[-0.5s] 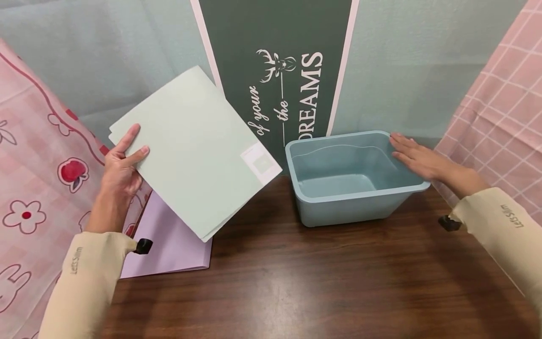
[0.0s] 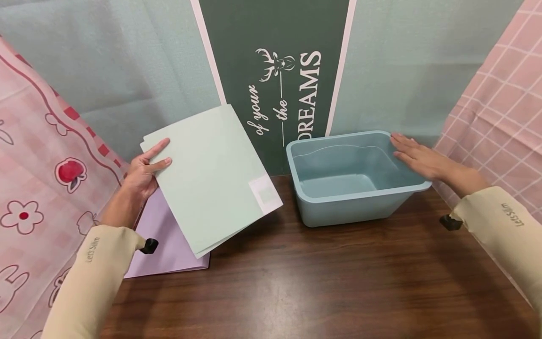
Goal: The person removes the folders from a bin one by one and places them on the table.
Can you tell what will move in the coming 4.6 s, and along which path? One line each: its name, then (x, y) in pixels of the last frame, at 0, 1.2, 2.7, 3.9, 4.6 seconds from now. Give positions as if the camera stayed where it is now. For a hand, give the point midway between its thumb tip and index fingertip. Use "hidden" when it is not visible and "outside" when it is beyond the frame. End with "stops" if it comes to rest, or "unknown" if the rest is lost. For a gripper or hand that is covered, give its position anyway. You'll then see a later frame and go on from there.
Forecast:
light green folder: (212, 179) (248, 199) (253, 210) (254, 214) (254, 214)
left hand: (172, 149) (223, 163) (233, 176) stops

